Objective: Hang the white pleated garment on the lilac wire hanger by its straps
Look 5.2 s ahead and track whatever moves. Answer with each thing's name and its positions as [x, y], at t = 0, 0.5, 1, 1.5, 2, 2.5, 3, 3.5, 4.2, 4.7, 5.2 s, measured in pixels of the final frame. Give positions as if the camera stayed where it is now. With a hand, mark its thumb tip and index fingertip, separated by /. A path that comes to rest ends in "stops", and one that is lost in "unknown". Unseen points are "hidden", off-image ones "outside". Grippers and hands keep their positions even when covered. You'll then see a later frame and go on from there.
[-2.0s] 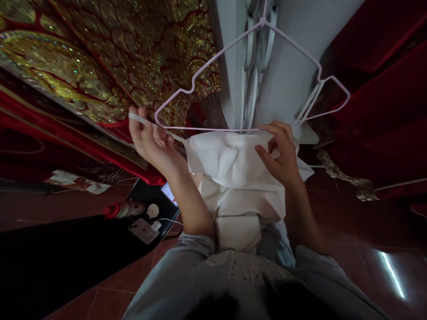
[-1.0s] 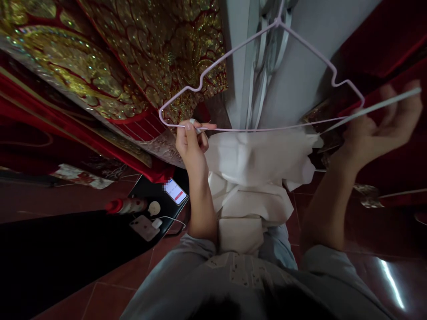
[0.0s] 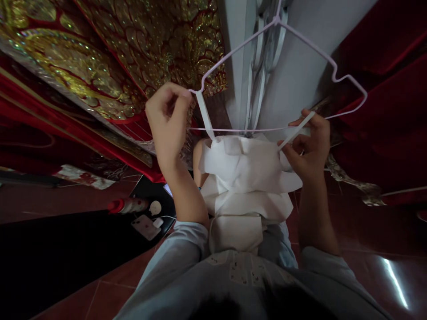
lilac wire hanger: [272, 89] [264, 88] [266, 89] [270, 88] [264, 89] [263, 86] [256, 87] [268, 88] [273, 87] stops
left hand: [187, 93]/[189, 100] [178, 117]/[189, 125] [180, 116]/[189, 128] [183, 120]/[191, 130] [209, 130]/[215, 135] [162, 122]/[164, 114] [186, 119]/[195, 127] [189, 119]/[199, 129] [199, 125]/[203, 126] [198, 105]/[186, 104] [207, 104]/[186, 95]
right hand: [276, 146]/[302, 114] [325, 129]/[351, 113] [323, 107]/[358, 73] [322, 117]/[355, 78] [266, 143]/[264, 132] [273, 140]/[268, 130] [308, 121]/[299, 121] [363, 124]/[388, 95] [282, 141]/[282, 128] [276, 141]/[281, 128] [271, 145]/[277, 128]

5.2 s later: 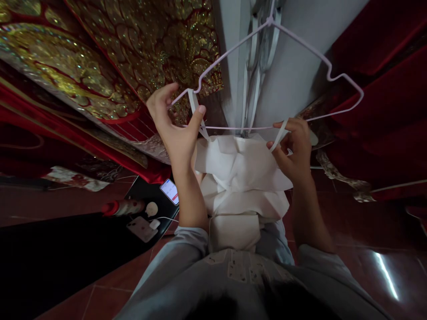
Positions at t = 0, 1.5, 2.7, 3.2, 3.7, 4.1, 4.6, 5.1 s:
left hand: [202, 103]/[180, 94] [196, 118]/[209, 130] [171, 125]/[178, 119] [180, 118]/[193, 128] [185, 117]/[198, 126] [156, 122]/[158, 125] [175, 97]/[172, 97] [186, 113]/[198, 127]
right hand: [266, 144]/[272, 128] [331, 90]/[342, 86] [252, 155]/[252, 133] [310, 110]/[305, 98] [286, 128]/[303, 89] [280, 142]/[288, 119] [271, 146]/[285, 121] [337, 123]/[362, 107]

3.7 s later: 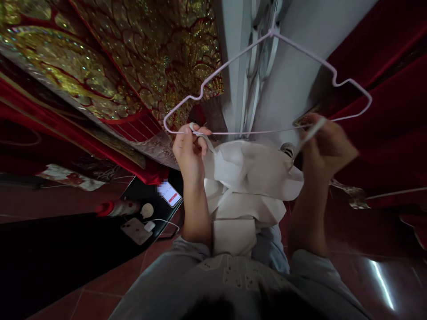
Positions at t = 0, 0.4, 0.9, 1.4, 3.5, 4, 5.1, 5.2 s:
lilac wire hanger: [270, 94] [268, 94] [269, 96] [259, 94] [250, 94] [257, 93] [263, 96] [261, 95]
left hand: [185, 120]/[198, 129] [157, 124]/[158, 127] [176, 100]/[173, 100] [186, 116]/[197, 129] [188, 123]/[198, 128] [197, 124]/[201, 133] [186, 93]/[181, 96] [167, 92]/[165, 87]
right hand: [284, 134]/[300, 97] [278, 147]/[286, 125] [269, 151]/[283, 127] [332, 131]/[355, 116] [296, 141]/[307, 120] [332, 113]/[376, 79] [271, 152]/[300, 121] [269, 154]/[297, 121]

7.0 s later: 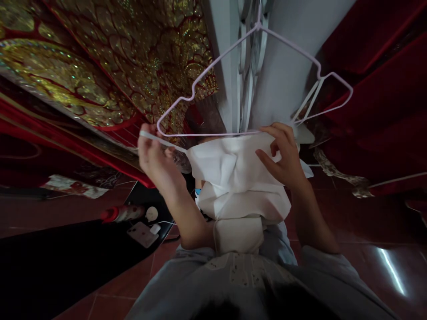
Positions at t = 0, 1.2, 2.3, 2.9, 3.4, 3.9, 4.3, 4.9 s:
white pleated garment with straps: [240, 187] [246, 185] [245, 184] [244, 189] [242, 190] [249, 189] stops
lilac wire hanger: [256, 89] [255, 89] [264, 87] [270, 88] [267, 91] [254, 91] stops
left hand: [149, 137]/[148, 127] [175, 123]/[185, 136] [178, 125]/[186, 135] [172, 135]/[174, 127] [190, 97]/[190, 109] [175, 123]/[189, 136] [174, 125]/[188, 137] [177, 126]/[189, 137]
right hand: [257, 152]/[257, 131] [341, 93]/[337, 78] unknown

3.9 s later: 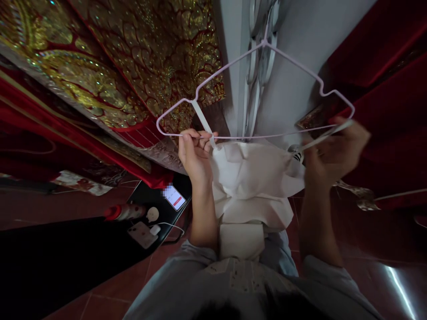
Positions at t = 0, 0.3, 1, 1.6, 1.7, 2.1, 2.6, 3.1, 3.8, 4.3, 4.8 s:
lilac wire hanger: [260, 100] [260, 99] [258, 101] [265, 99] [271, 98] [268, 100] [261, 100] [258, 100] [264, 99] stops
left hand: [184, 126]/[195, 139] [182, 128]/[194, 140] [186, 129]/[195, 140] [195, 133]/[205, 135] [203, 135]/[212, 138] [141, 138]/[155, 121] [187, 132]/[198, 139] [181, 131]/[193, 141] [191, 130]/[199, 141] [171, 141]/[171, 137] [191, 109]/[181, 103]
right hand: [298, 142]/[322, 124] [310, 119]/[330, 97] [303, 119]/[310, 107] [260, 157]/[259, 136] [262, 155]/[262, 135] [263, 152]/[264, 136] [296, 141]/[302, 123] [300, 130]/[305, 133] [365, 123]/[356, 121] [277, 140]/[279, 136] [266, 142]/[275, 140]

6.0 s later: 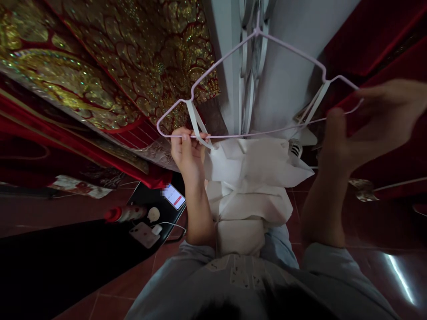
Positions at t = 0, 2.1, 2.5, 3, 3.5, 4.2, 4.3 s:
lilac wire hanger: [259, 94] [263, 91] [269, 93] [267, 93] [256, 93] stops
left hand: [183, 127]/[188, 136] [184, 128]/[196, 140] [150, 137]/[151, 128] [168, 104]/[168, 105] [191, 122]/[195, 133] [187, 122]/[193, 133] [186, 121]/[192, 132]
right hand: [319, 112]/[334, 93] [284, 140]/[274, 131] [294, 133]/[279, 132] [281, 139]/[272, 126] [290, 141]/[303, 115] [319, 108]/[334, 85] [313, 126]/[317, 109]

